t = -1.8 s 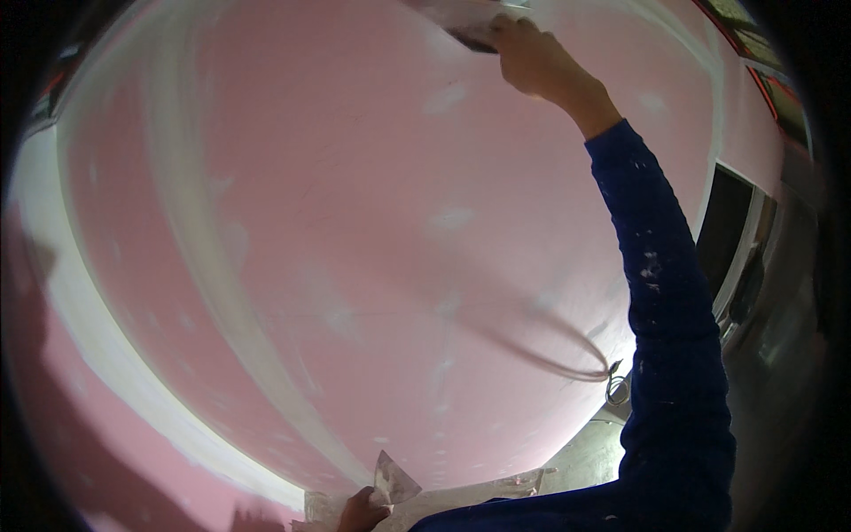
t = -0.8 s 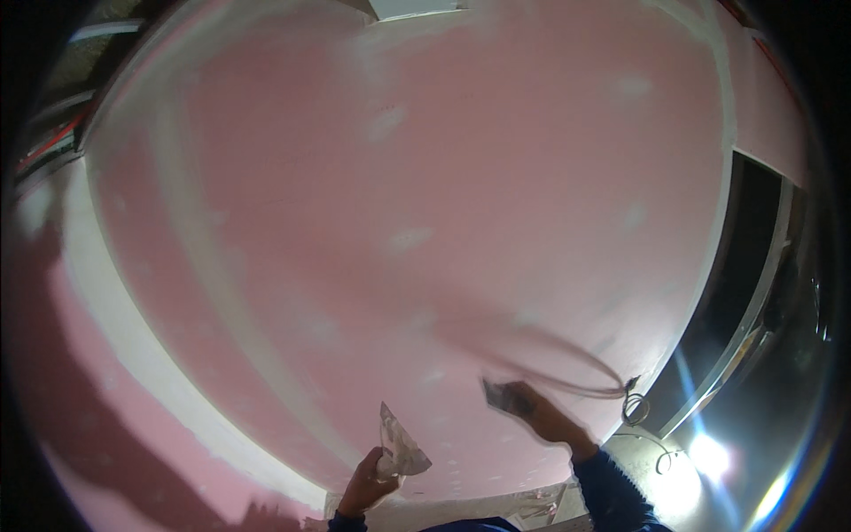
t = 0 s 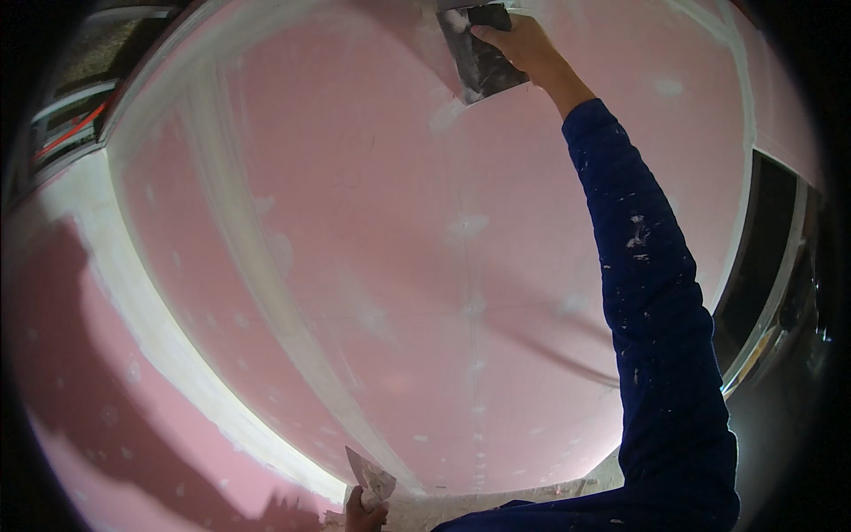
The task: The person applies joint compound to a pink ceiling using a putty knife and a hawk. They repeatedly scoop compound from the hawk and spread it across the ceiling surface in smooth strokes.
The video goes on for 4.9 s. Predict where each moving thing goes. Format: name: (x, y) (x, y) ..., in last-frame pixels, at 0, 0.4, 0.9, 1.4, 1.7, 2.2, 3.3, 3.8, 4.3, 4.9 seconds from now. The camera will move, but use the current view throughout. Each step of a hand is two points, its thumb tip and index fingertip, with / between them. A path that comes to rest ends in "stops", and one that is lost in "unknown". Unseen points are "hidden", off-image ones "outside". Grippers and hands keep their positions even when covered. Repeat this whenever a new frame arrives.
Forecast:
triangular putty knife: (371, 483) (366, 472) (346, 474) (384, 454) (425, 460) (428, 438) (429, 447) (430, 444) (404, 386) (328, 244)
dark rectangular scraper blade: (484, 52) (499, 51) (516, 50) (465, 428) (474, 482) (564, 462) (511, 452) (519, 441) (525, 439) (565, 74)
left hand: (385, 501)/(366, 479) (375, 491)/(358, 468) (354, 495)/(341, 470) (382, 479)/(375, 458) (412, 483)/(409, 457) (411, 461)/(408, 439) (396, 456)/(400, 432) (392, 451)/(397, 429) (365, 407)/(370, 388) (321, 275)/(314, 257)
right hand: (470, 29)/(480, 30) (491, 26)/(503, 29) (508, 25)/(519, 27) (453, 407)/(445, 399) (460, 464)/(454, 463) (560, 441)/(547, 447) (529, 469)/(495, 462) (527, 464)/(494, 460) (544, 445)/(518, 444) (616, 97)/(581, 66)

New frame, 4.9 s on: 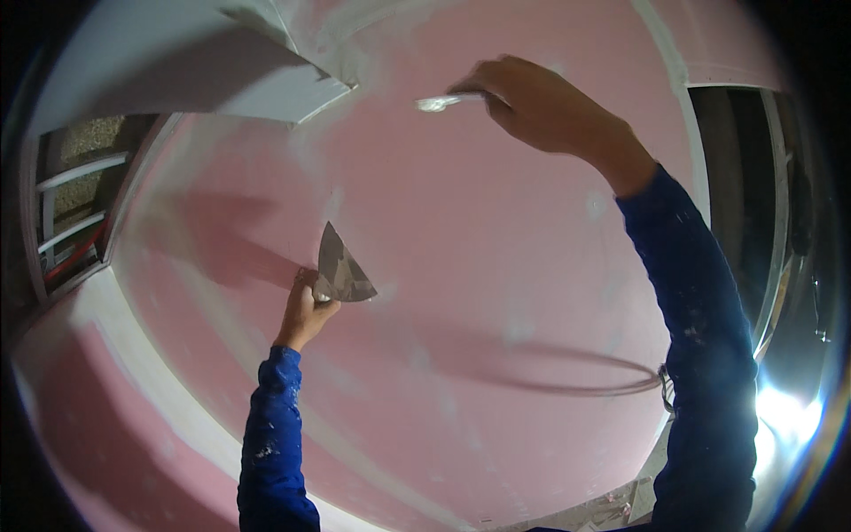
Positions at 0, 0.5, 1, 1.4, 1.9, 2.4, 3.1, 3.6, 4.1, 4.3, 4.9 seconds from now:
dark rectangular scraper blade: (455, 97) (376, 45) (390, 35) (376, 43) (394, 64) (411, 76) (362, 21) (364, 19) (360, 21) (351, 21) (374, 25)
left hand: (335, 298)/(327, 285) (342, 296)/(336, 281) (342, 293)/(334, 279) (345, 289)/(335, 275) stops
right hand: (496, 96)/(465, 86) (398, 38)/(387, 43) (418, 34)/(397, 39) (384, 43)/(375, 54) (410, 68)/(403, 65) (436, 72)/(415, 69) (370, 30)/(349, 36) (379, 25)/(357, 33) (378, 29)/(355, 40) (372, 28)/(349, 39) (390, 26)/(367, 29)

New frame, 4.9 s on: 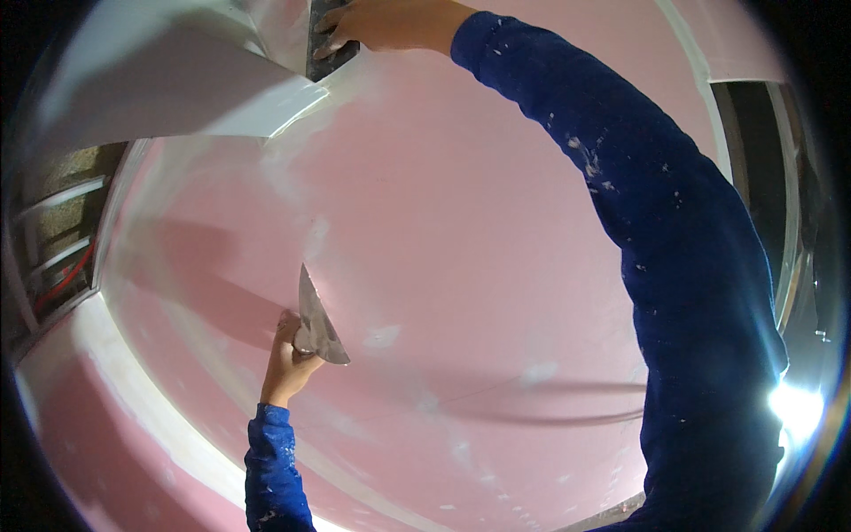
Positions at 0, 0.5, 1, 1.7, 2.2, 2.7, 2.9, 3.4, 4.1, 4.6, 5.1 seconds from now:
triangular putty knife: (315, 327) (314, 327) (326, 322) (330, 318) (335, 313) (341, 313) (341, 310) (424, 419) (490, 498) (506, 491) (498, 480)
dark rectangular scraper blade: (331, 37) (394, 38) (319, 39) (364, 60) (397, 113) (373, 84) (387, 103) (450, 422) (578, 516) (601, 504) (589, 512)
left hand: (326, 347)/(313, 331) (325, 349)/(313, 333) (332, 345)/(321, 329) (334, 339)/(322, 325) (333, 336)/(319, 325) (335, 335)/(321, 321) (333, 334)/(321, 319) (417, 448)/(409, 435) (487, 524)/(485, 505) (494, 521)/(493, 508) (481, 515)/(482, 503)
right hand: (350, 36)/(323, 43) (410, 59)/(368, 55) (335, 32)/(302, 45) (398, 58)/(365, 60) (429, 118)/(386, 98) (397, 91)/(354, 90) (419, 104)/(373, 99) (475, 430)/(428, 409) (567, 520)/(561, 502) (611, 500)/(602, 487) (599, 505)/(593, 494)

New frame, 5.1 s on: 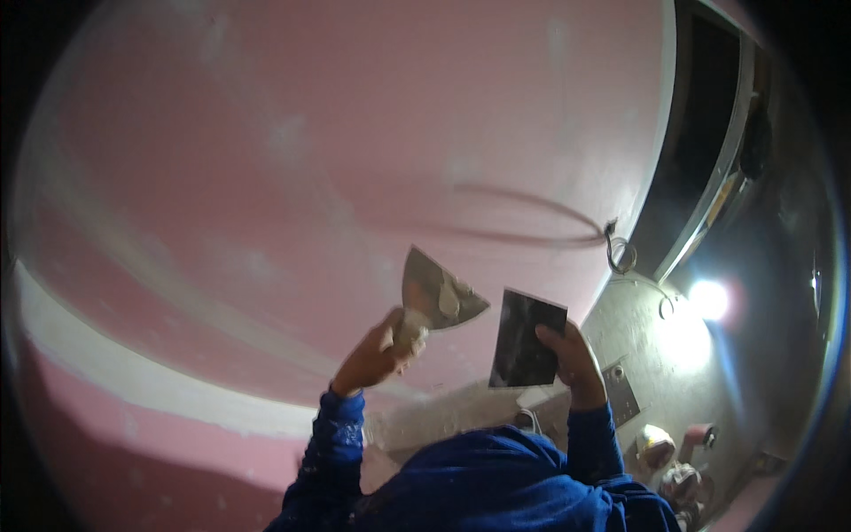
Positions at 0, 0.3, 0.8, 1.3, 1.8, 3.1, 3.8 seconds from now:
triangular putty knife: (429, 301) (436, 297) (449, 361) (434, 347) (435, 352) (320, 132) (313, 85)
dark rectangular scraper blade: (528, 339) (519, 327) (510, 315) (484, 356) (505, 320) (597, 28) hidden
left hand: (420, 343)/(418, 330) (423, 342)/(416, 317) (427, 389)/(433, 359) (416, 383)/(424, 369) (415, 387)/(427, 367) (307, 181)/(291, 169) (302, 127)/(289, 111)
right hand: (538, 332)/(529, 320) (524, 319)/(517, 305) (523, 311)/(518, 297) (488, 382)/(477, 355) (521, 345)/(487, 342) outside unknown

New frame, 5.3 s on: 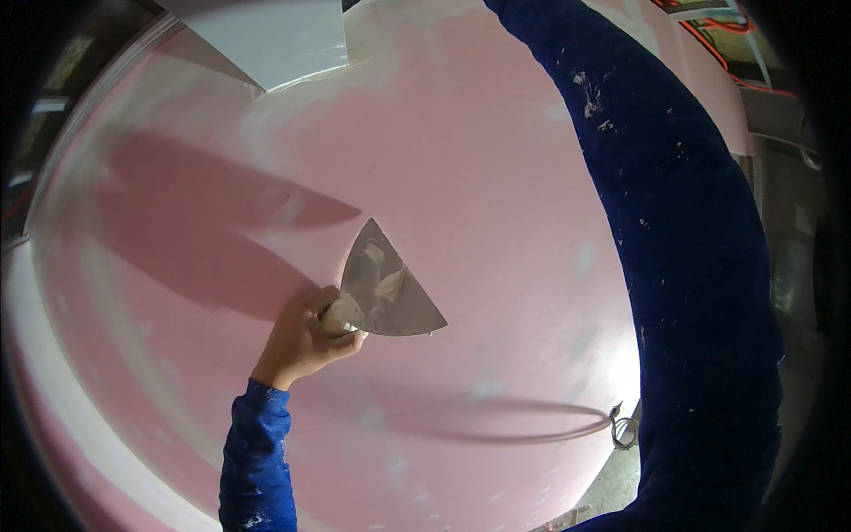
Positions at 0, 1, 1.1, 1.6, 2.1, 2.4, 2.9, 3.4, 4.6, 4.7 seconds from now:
dark rectangular scraper blade: hidden outside outside outside outside (518, 4) outside (459, 8) (575, 14) (572, 12)
right hand: outside outside outside outside outside (553, 15)/outside outside outside (561, 1)/(563, 2) outside

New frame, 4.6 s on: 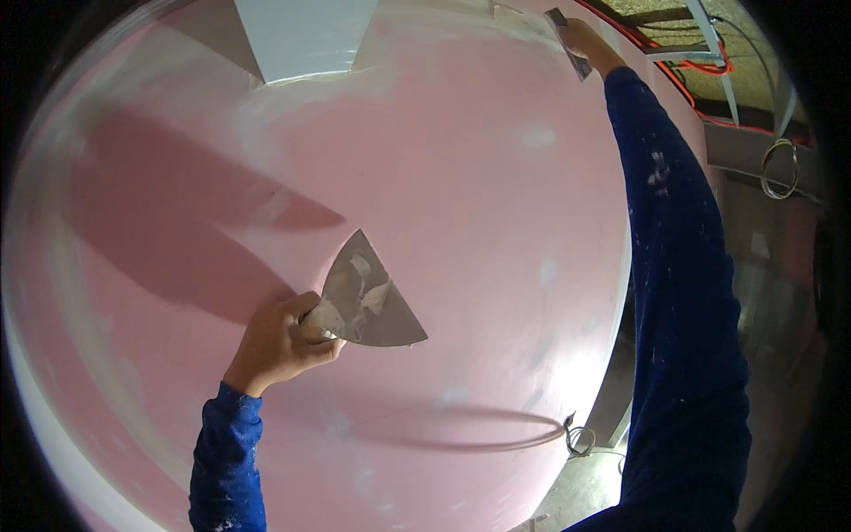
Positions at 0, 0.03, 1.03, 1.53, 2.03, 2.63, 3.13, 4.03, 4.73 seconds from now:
dark rectangular scraper blade: (568, 44) (565, 42) (559, 31) (574, 30) (520, 9) (563, 13) (534, 52) (510, 26) (573, 34)
right hand: (557, 30)/(558, 31) (554, 25)/(556, 27) (547, 16)/(552, 15) (560, 15)/(564, 19) outside (541, 1)/outside (552, 78)/(542, 52) outside (558, 16)/(562, 20)

